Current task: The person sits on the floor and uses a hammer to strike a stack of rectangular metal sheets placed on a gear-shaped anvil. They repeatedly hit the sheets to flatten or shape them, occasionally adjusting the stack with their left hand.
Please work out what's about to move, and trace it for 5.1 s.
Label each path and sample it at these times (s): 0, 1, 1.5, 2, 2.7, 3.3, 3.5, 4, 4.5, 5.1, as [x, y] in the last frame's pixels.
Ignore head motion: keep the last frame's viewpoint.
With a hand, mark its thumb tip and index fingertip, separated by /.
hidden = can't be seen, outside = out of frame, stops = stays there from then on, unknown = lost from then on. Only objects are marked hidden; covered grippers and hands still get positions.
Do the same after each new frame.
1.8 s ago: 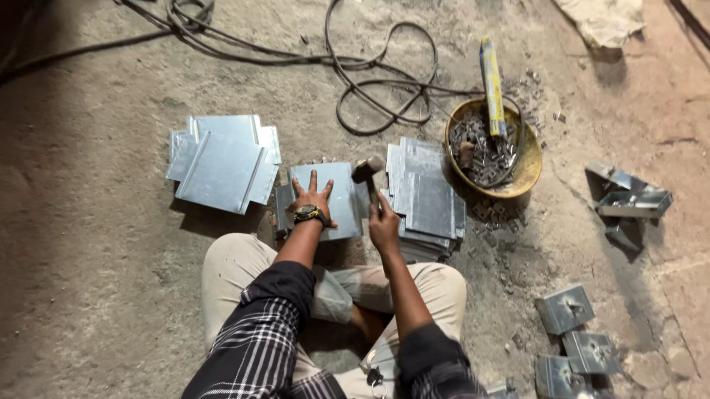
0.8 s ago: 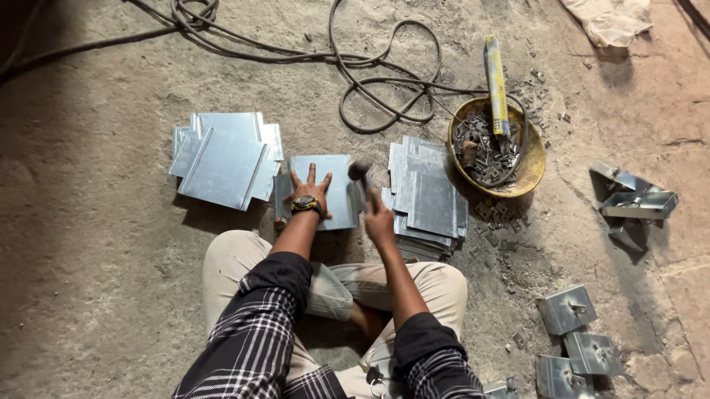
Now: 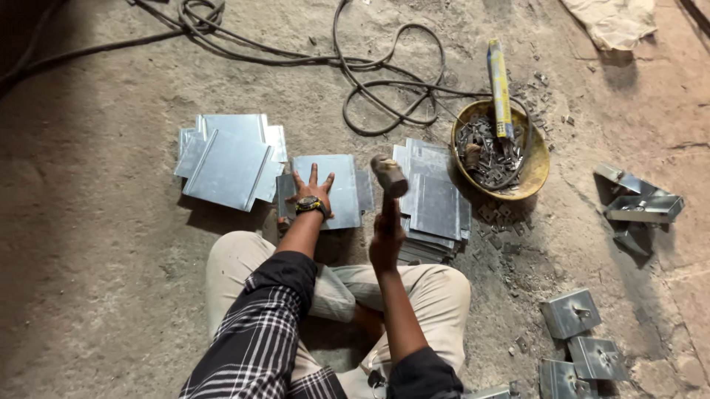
hammer with wooden handle: [389, 197] [388, 205] [393, 210] [377, 206] [386, 211] [374, 224] [373, 221] [365, 216] [378, 221] [388, 203]
galvanized metal sheet with side tabs: [326, 192] [328, 187] [324, 185] [324, 181] [324, 180] [325, 181] [322, 179] [322, 173] [324, 178] [325, 183]
left hand: [333, 217]/[332, 171] [334, 212]/[334, 168] [334, 209]/[330, 166] [322, 194]/[331, 166] [322, 195]/[330, 166] [336, 204]/[331, 166] [344, 210]/[333, 168] [343, 207]/[337, 169] [344, 207]/[337, 169] [345, 217]/[339, 180]
right hand: [381, 212]/[389, 193] [380, 224]/[389, 204] [382, 230]/[392, 211] [375, 230]/[379, 211] [382, 239]/[384, 221] [379, 247]/[381, 234] [381, 243]/[383, 231] [373, 237]/[374, 221] [377, 244]/[381, 231] [390, 237]/[393, 219]

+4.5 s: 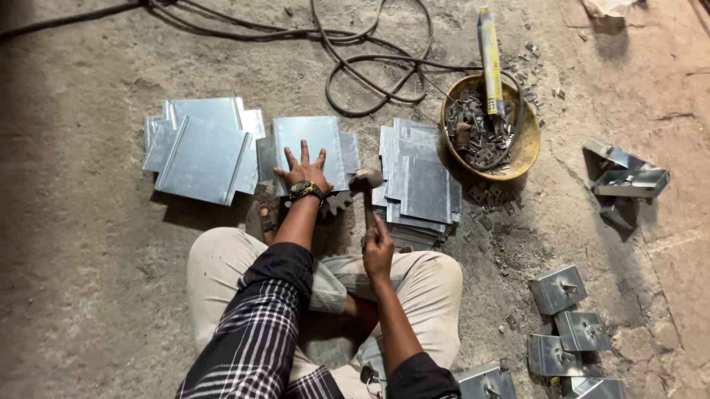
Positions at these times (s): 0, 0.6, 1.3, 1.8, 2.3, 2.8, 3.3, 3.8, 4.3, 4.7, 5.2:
hammer with wooden handle: [368, 201] [378, 183] [355, 197] [363, 170] [350, 185] [360, 181] [363, 182] [372, 185] [370, 172] [369, 171] [361, 182]
galvanized metal sheet with side tabs: [309, 155] [310, 161] [308, 168] [308, 169] [307, 168] [306, 171] [307, 166] [307, 180] stops
left hand: [332, 186]/[323, 145] [333, 197]/[326, 157] [332, 203]/[325, 163] [329, 207]/[323, 166] [326, 208]/[323, 165] [329, 209]/[322, 164] [330, 206]/[322, 162] [325, 214]/[320, 176] [322, 212]/[319, 156] stops
right hand: [368, 225]/[372, 211] [381, 219]/[384, 200] [369, 208]/[371, 193] [368, 201]/[369, 178] [362, 205]/[360, 189] [364, 206]/[362, 190] [367, 213]/[368, 194] [375, 209]/[376, 193] [369, 200]/[372, 175] [372, 207]/[373, 182] [365, 207]/[364, 183]

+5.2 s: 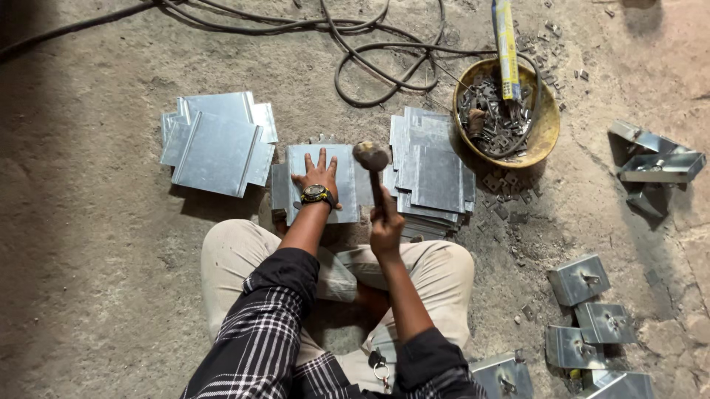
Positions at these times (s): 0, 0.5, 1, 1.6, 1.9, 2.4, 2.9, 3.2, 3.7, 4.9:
hammer with wooden handle: [375, 180] [363, 184] [370, 185] [372, 185] [380, 182] [370, 162] [375, 160] [371, 151] [359, 165] [368, 175]
right hand: [380, 205]/[378, 181] [373, 205]/[372, 188] [378, 209]/[375, 191] [378, 212]/[378, 192] [386, 211]/[387, 192] [378, 197]/[378, 176] [379, 187]/[380, 166] [374, 178]/[376, 159] [375, 179]/[375, 159] [378, 196]/[378, 179]

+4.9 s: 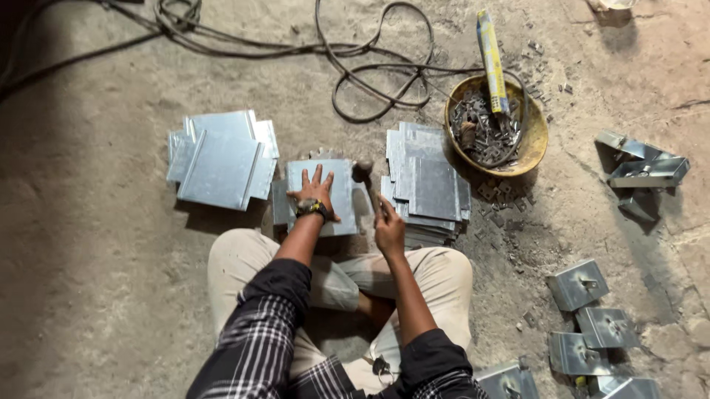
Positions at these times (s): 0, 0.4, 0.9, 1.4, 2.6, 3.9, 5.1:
hammer with wooden handle: [369, 191] [406, 179] [377, 179] [377, 180] [371, 197] [384, 184] [402, 227]
galvanized metal sheet with side tabs: [321, 197] [317, 196] [313, 198] [311, 189] [308, 182] [309, 186] [318, 184]
left hand: [341, 224]/[332, 172] [334, 223]/[326, 171] [329, 220]/[325, 168] [330, 214]/[322, 164] [328, 208]/[320, 156] [330, 211]/[321, 161] [331, 202]/[299, 168]
right hand: [380, 210]/[379, 194] [407, 210]/[411, 188] [383, 203]/[384, 183] [382, 209]/[382, 188] [381, 220]/[380, 201] [390, 214]/[392, 193] [401, 236]/[401, 230]

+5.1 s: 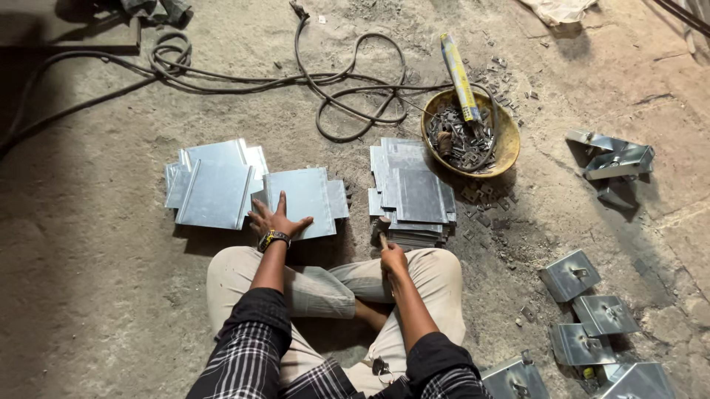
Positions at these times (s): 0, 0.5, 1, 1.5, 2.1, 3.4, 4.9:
hammer with wooden handle: [384, 237] [379, 238] [376, 239] [375, 240] [375, 237] [374, 234] [370, 190]
galvanized metal sheet with side tabs: [301, 204] [304, 200] [292, 209] [288, 209] [302, 199] [308, 216] [312, 217]
left hand: [313, 219]/[282, 192] [318, 233]/[283, 215] [327, 239]/[321, 217] [266, 225]/[254, 225] [332, 220]/[335, 221] [327, 207]/[311, 186] [323, 206]/[313, 185]
right hand: [384, 246]/[384, 241] [381, 248]/[383, 240] [380, 250]/[381, 242] [379, 252]/[379, 243] [378, 249]/[380, 241] [370, 245]/[378, 250] [361, 190]/[364, 178]

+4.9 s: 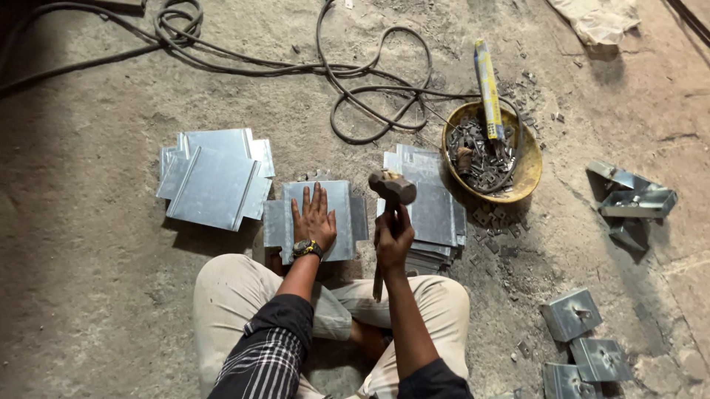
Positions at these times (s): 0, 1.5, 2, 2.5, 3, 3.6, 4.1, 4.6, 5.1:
hammer with wooden handle: [392, 213] [360, 197] [387, 219] [384, 212] [377, 219] [366, 220] [381, 222] [371, 220] [387, 219]
galvanized metal sheet with side tabs: [317, 222] [316, 214] [317, 212] [318, 219] [318, 213] [317, 212] [318, 210] [317, 210] [320, 201]
left hand: [332, 211]/[323, 187] [327, 206]/[317, 181] [328, 206]/[320, 180] [329, 205]/[321, 178] [329, 208]/[323, 180] [331, 202]/[326, 178] [331, 199]/[327, 177] [330, 197]/[324, 176] [332, 190]/[326, 168]
right hand: [382, 211]/[387, 198] [364, 211]/[361, 226] [387, 239]/[378, 246] [381, 220]/[378, 240] [369, 231]/[366, 239] [371, 235]/[364, 246] [378, 238]/[370, 247] [368, 239]/[365, 249] [378, 237]/[375, 240]

